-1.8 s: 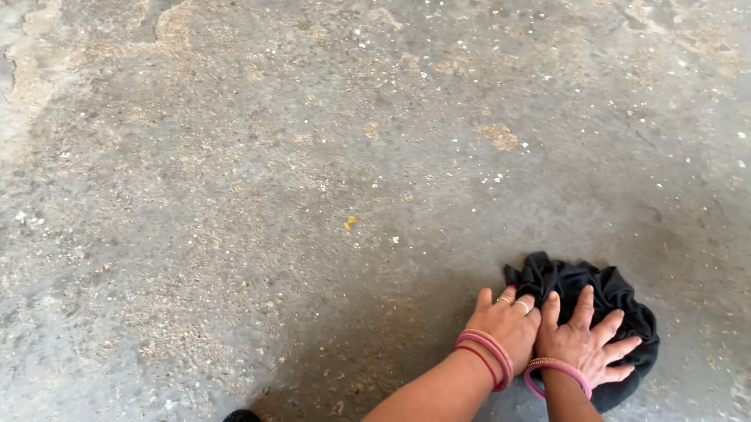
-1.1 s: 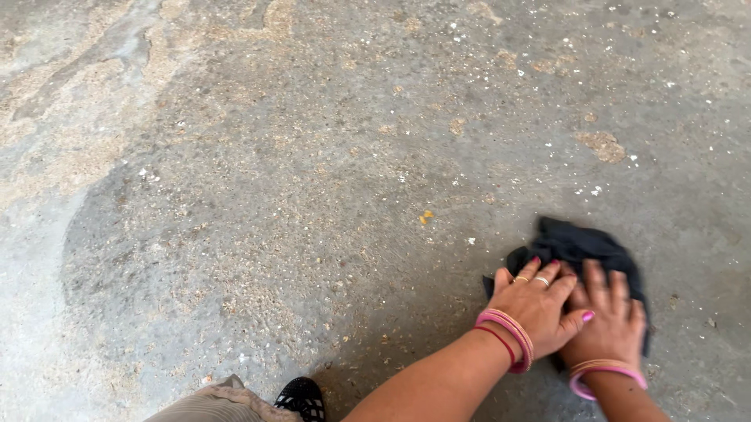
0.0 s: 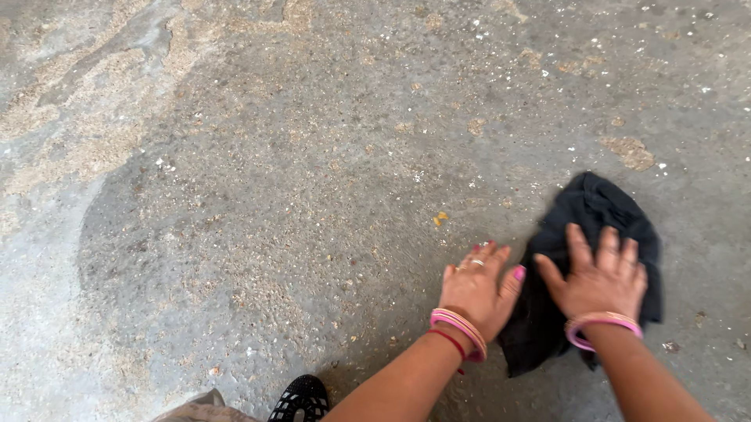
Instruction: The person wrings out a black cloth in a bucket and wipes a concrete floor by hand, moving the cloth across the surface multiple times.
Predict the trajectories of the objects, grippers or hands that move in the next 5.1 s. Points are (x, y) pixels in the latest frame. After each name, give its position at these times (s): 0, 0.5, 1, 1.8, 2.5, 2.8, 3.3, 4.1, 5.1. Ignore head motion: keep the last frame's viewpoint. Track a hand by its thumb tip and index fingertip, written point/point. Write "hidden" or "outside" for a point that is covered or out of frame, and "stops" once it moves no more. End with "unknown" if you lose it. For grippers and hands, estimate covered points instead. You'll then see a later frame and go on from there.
black cloth: (587, 267) (489, 329) (514, 298) (494, 327) (470, 319) (424, 279) (493, 326) (427, 237) (477, 264)
left hand: (518, 272)/(503, 248) (472, 229)/(469, 215) (495, 253)/(491, 234) (533, 394)/(552, 326) (522, 369)/(524, 297) (438, 272)/(400, 218) (528, 373)/(537, 310) (446, 207)/(423, 177) (508, 278)/(517, 236)
right hand: (540, 261)/(574, 224) (463, 366)/(453, 319) (456, 317)/(464, 261) (528, 256)/(528, 234) (517, 238)/(522, 219) (501, 239)/(509, 218) (506, 239)/(512, 219) (516, 236)/(521, 219) (546, 235)/(545, 227)

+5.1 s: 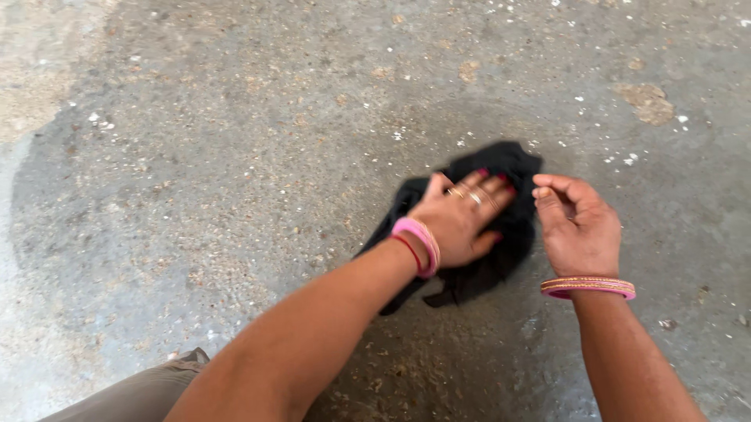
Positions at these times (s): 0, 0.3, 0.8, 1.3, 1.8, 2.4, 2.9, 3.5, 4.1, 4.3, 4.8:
black cloth: (460, 223) (461, 186) (454, 232) (467, 210) (455, 226) (504, 271) (390, 204) (438, 265) (388, 223) (441, 267) (389, 235)
left hand: (495, 239)/(507, 189) (525, 186)/(526, 142) (478, 255)/(495, 209) (538, 241)/(540, 211) (480, 243)/(493, 196) (545, 339)/(569, 301) (424, 221)/(423, 174) (466, 329)/(485, 285) (444, 262)/(433, 209) (504, 346)/(514, 291) (422, 238)/(411, 205)
right hand: (542, 190)/(541, 180) (547, 191)/(544, 181) (524, 184)/(520, 174) (535, 195)/(530, 185) (537, 190)/(534, 180) (567, 177)/(561, 170) (501, 180)/(500, 171) (502, 189)/(500, 179) (489, 196)/(487, 185) (486, 195)/(483, 182) (465, 207)/(465, 194)

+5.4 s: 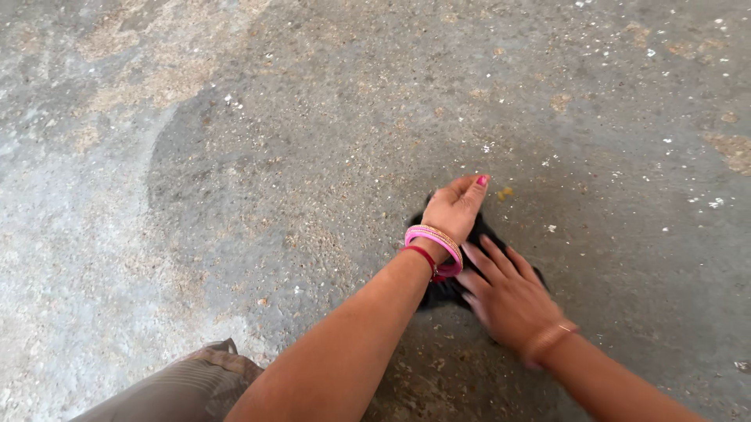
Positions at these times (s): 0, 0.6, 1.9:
black cloth: (475, 267) (538, 301) outside
left hand: (483, 180)/(482, 180) (568, 198)/(568, 190) (613, 243)/(614, 232)
right hand: (470, 297)/(464, 267) (507, 313)/(500, 275) (711, 301)/(745, 277)

